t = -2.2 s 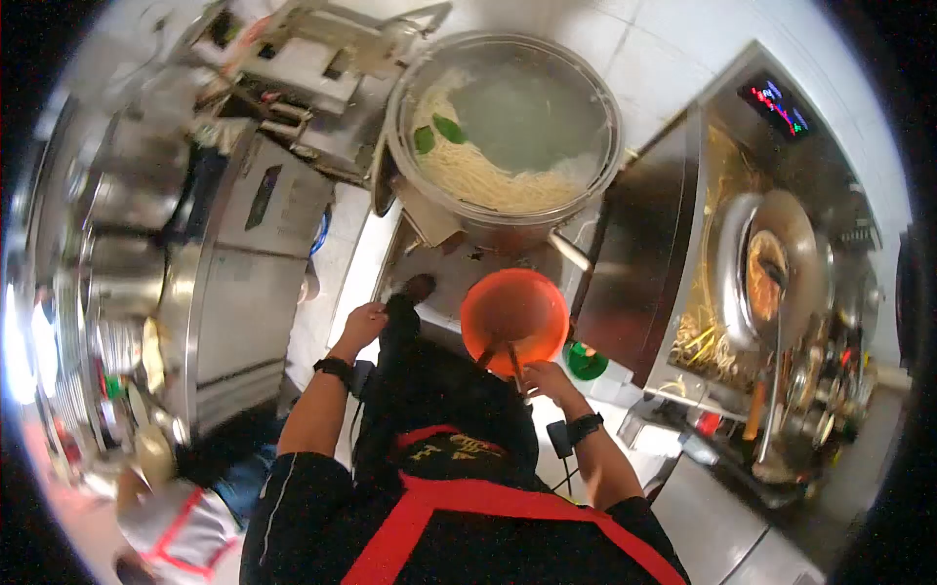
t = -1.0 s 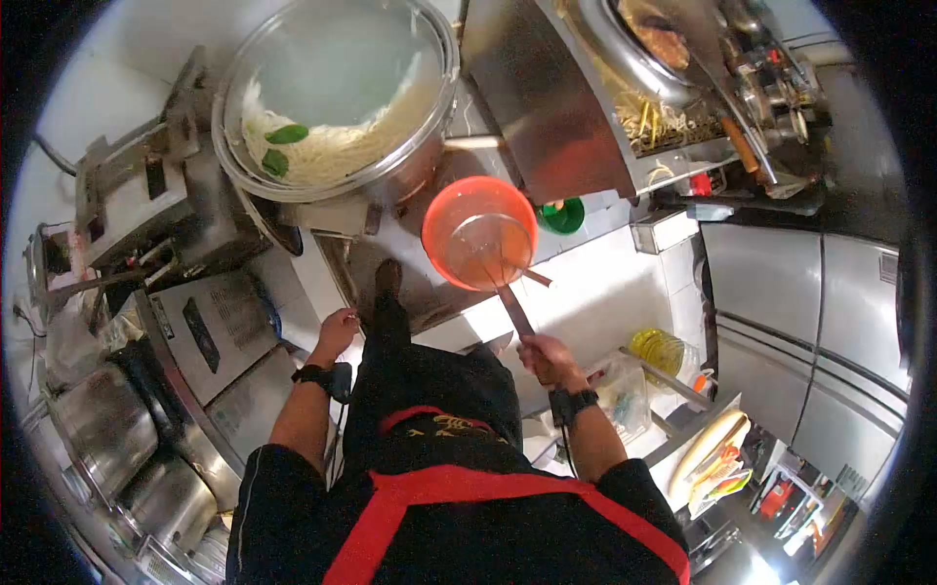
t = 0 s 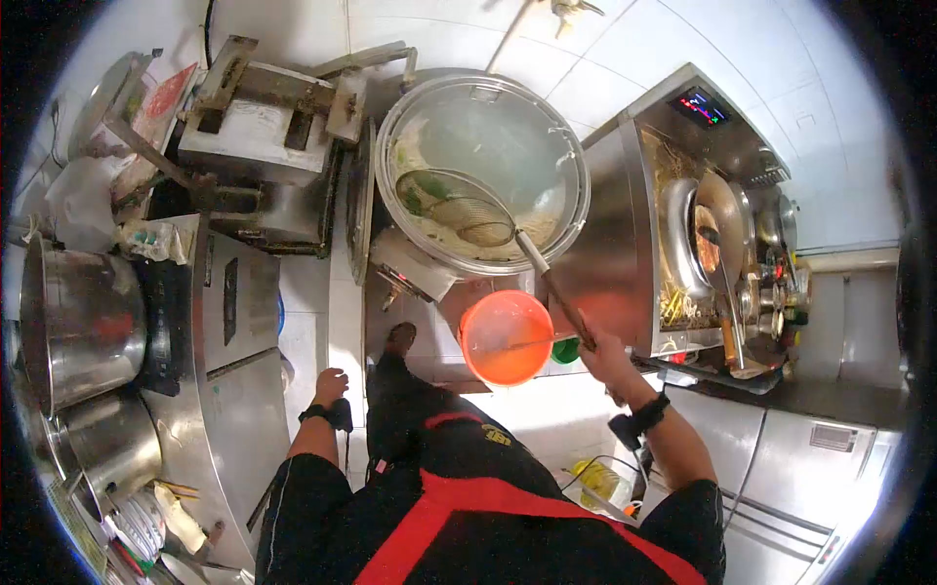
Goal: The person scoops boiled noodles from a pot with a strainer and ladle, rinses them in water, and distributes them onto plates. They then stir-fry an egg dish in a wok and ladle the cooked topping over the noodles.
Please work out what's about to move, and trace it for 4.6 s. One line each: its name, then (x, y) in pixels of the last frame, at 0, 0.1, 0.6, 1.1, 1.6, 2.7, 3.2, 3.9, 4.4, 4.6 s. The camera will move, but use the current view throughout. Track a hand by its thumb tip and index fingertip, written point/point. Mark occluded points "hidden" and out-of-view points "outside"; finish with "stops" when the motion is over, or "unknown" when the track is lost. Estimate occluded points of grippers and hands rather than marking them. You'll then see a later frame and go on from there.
wire mesh strainer with wooden handle: (520, 238) (519, 231) (530, 196) (593, 222) (628, 348) (535, 397) (539, 408) (549, 396) (555, 393) (569, 399)
long-handled steel ladle: (520, 345) (520, 345) (520, 345) (520, 345) (520, 345) (520, 345) (532, 326) (496, 365) (514, 383) (528, 385)
left hand: (344, 369)/(347, 367) (338, 382)/(337, 381) (337, 361)/(340, 354) (354, 362)/(356, 359) (368, 339)/(367, 339) (379, 302)/(372, 301) (523, 286)/(532, 282) (470, 360)/(466, 372) (464, 387)/(476, 400) (467, 390)/(478, 415)
right hand: (578, 340)/(581, 302) (575, 323)/(577, 288) (556, 290)/(566, 267) (577, 335)/(582, 330) (569, 434)/(573, 433) (499, 440)/(495, 444) (497, 444)/(490, 449) (508, 443)/(509, 449) (520, 441)/(519, 448) (535, 457)/(532, 466)

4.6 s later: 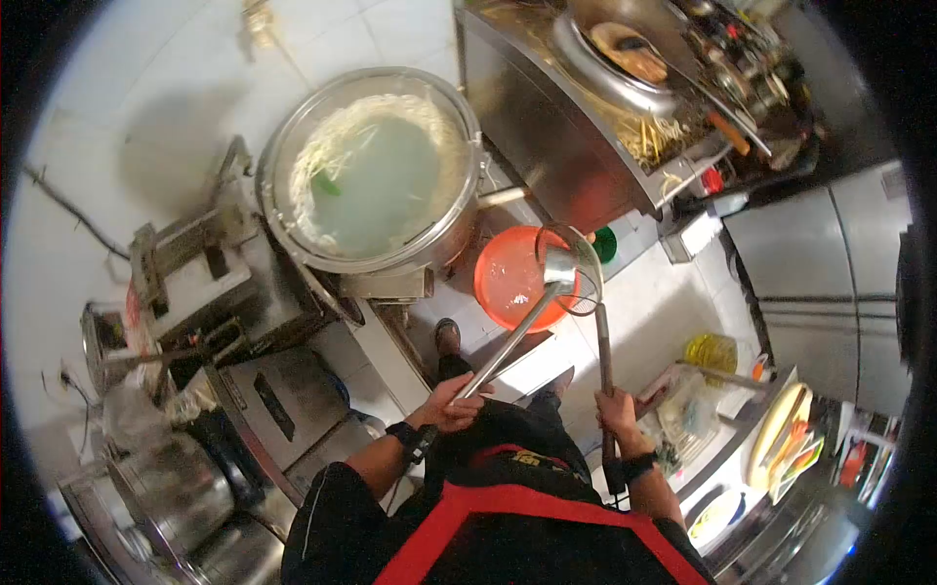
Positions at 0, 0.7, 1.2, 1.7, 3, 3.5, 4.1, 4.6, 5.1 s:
wire mesh strainer with wooden handle: (600, 307) (449, 216) (328, 247) (317, 205) (350, 211) (354, 194) (344, 195) (360, 223) (378, 151)
long-handled steel ladle: (518, 331) (386, 266) (263, 249) (257, 213) (276, 221) (285, 216) (278, 224) (282, 231) (326, 247)
larger portion of noodles with greens: hidden hidden hidden (269, 180) (321, 143) (327, 141) (314, 150) (320, 161) (308, 133)
left hand: (467, 368)/(489, 387) (396, 405)/(392, 390) (291, 392)/(282, 379) (270, 356)/(266, 347) (275, 341)/(279, 342) (279, 336)/(282, 332) (283, 346)/(280, 335) (292, 344)/(290, 337) (314, 341)/(318, 342)
right hand: (597, 388)/(600, 398) (514, 305)/(521, 306) (358, 245)/(366, 257) (369, 235)/(369, 244) (385, 254)/(387, 262) (386, 233)/(388, 246) (381, 243)/(381, 252) (407, 280)/(404, 285) (451, 284)/(455, 269)

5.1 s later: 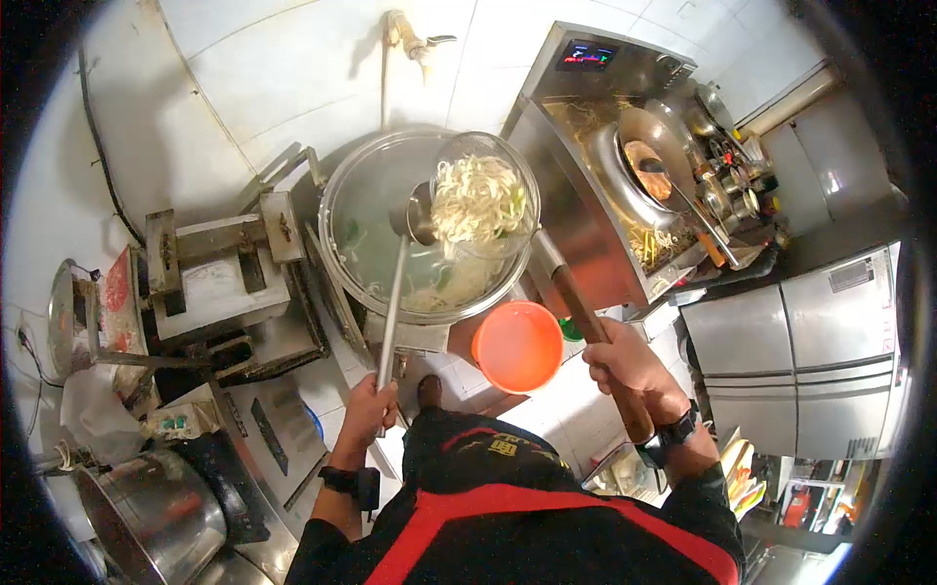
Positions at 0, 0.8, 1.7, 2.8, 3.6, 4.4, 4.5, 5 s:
wire mesh strainer with wooden handle: (540, 243) (563, 233) (516, 286) (574, 258) (572, 260) (542, 252) (533, 251) (543, 250)
long-handled steel ladle: (397, 292) (389, 313) (353, 274) (362, 295) (384, 307) (413, 322) (420, 324) (423, 321)
larger portion of noodles with greens: (476, 200) (411, 220) (464, 223) (507, 177) (502, 181) (483, 202) (474, 211) (448, 236)
left hand: (394, 382)/(393, 383) (387, 417)/(391, 408) (365, 402)/(351, 388) (385, 390)/(377, 386) (399, 390)/(396, 392) (412, 400)/(414, 401) (415, 400)/(419, 399) (411, 406)/(417, 401)
right hand: (587, 351)/(584, 341) (565, 353)/(563, 342) (544, 352)/(540, 356) (620, 344)/(602, 343) (616, 348)/(599, 346) (567, 338)/(568, 342) (551, 343)/(555, 345) (554, 355)/(561, 347)

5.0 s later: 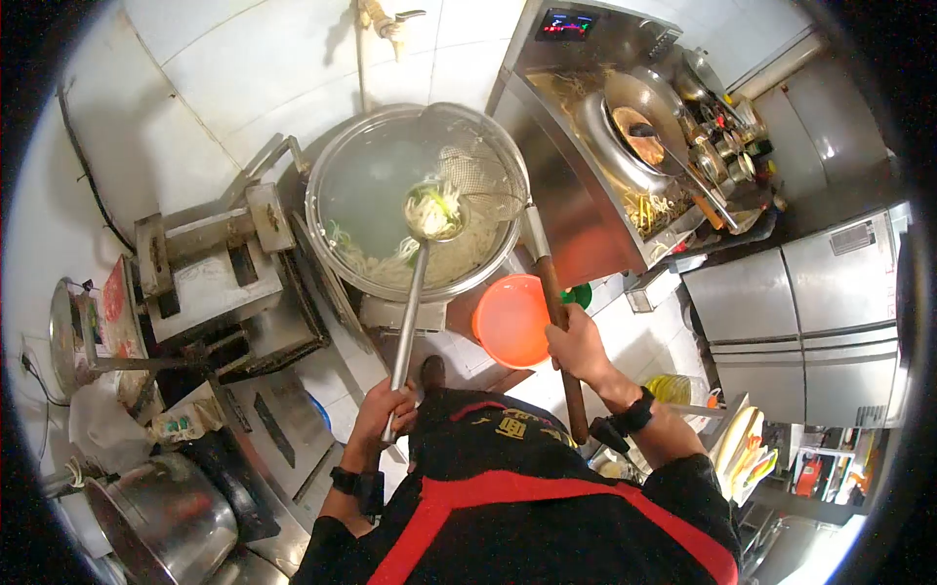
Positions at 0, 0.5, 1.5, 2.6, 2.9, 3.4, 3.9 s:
wire mesh strainer with wooden handle: (531, 216) (607, 244) outside outside stops
long-handled steel ladle: (413, 297) (450, 252) (671, 555) (652, 556) (650, 556) (653, 563) (665, 573)
larger portion of noodles with greens: (433, 209) (486, 160) (688, 581) (645, 584) stops
left hand: (406, 385)/(412, 380) (412, 380)/(418, 370) (635, 545)/(637, 541) (621, 537)/(625, 532) (618, 537)/(621, 531) (621, 549)/(622, 544) (642, 564)/(638, 567)
right hand: (551, 324)/(558, 315) (608, 332)/(593, 326) outside outside stops

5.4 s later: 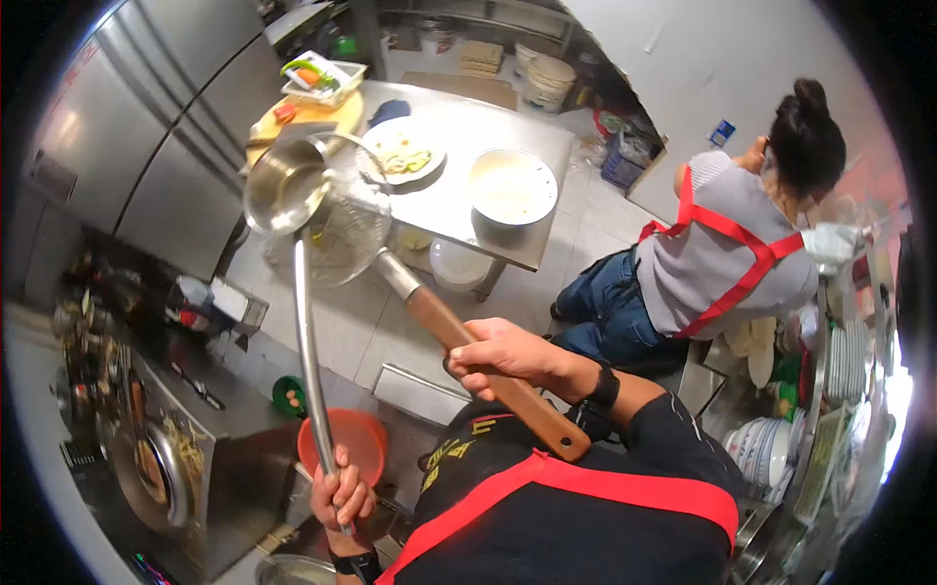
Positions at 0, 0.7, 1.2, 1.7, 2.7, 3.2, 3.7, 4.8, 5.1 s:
wire mesh strainer with wooden handle: (391, 266) outside outside outside outside outside outside (369, 435) (358, 448)
long-handled steel ladle: (305, 322) outside outside outside outside outside outside (380, 531) (392, 533)
smaller portion of noodles with a green leaf: hidden hidden hidden outside outside outside outside (343, 449) (333, 456)
left hand: (326, 469)/(338, 455) outside outside outside outside outside outside (442, 540)/(443, 543) (453, 540)/(455, 544)
right hand: (452, 353)/(449, 354) outside/(301, 581) outside outside outside outside outside (389, 455)/(394, 454) (382, 452)/(387, 450)

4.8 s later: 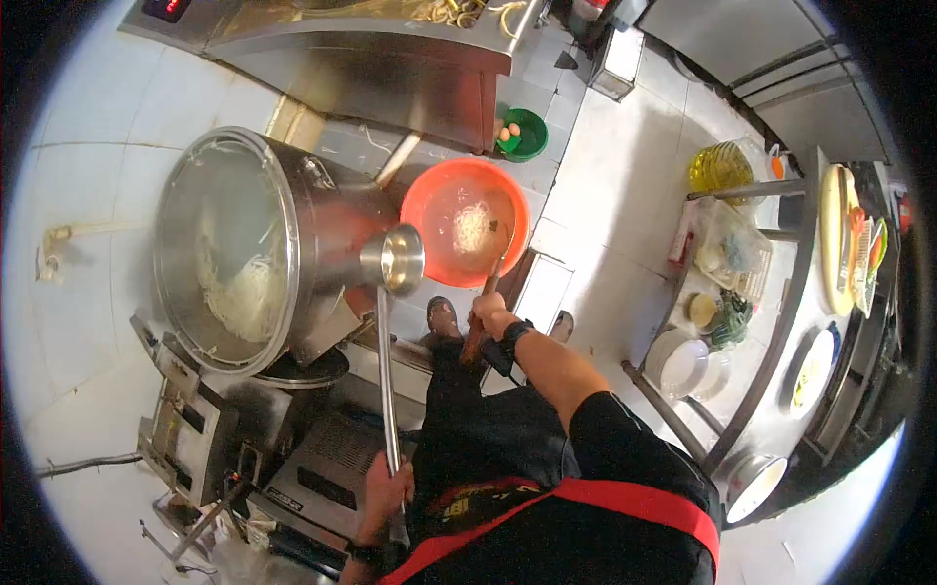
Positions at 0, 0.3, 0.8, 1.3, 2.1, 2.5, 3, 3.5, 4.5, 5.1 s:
wire mesh strainer with wooden handle: (495, 266) (484, 264) (501, 292) (506, 336) (777, 440) (808, 476) (815, 477) (812, 460) (444, 302) (489, 298)
long-handled steel ladle: (385, 348) (384, 359) (390, 381) (410, 371) (742, 398) (783, 436) (742, 395) (717, 417) (438, 327) (468, 304)
smaller portion of noodles with a green leaf: (471, 228) (468, 228) (453, 223) (437, 224) (804, 283) (829, 385) (812, 374) stops
left hand: (408, 459)/(401, 458) (409, 467)/(401, 467) (407, 457)/(405, 457) (412, 458)/(409, 462) (638, 463)/(646, 459) (712, 476)/(713, 476) (633, 472)/(641, 467) (572, 507)/(585, 499) (426, 368)/(432, 372) (457, 331)/(457, 332)
right hand: (470, 294)/(473, 300) (485, 299)/(490, 309) (526, 363)/(530, 367) (537, 425)/(541, 428) (725, 538)/(717, 537) (778, 518)/(774, 519) (783, 502)/(780, 503) (774, 478)/(768, 480) (430, 329)/(434, 340) (736, 497)/(733, 484)

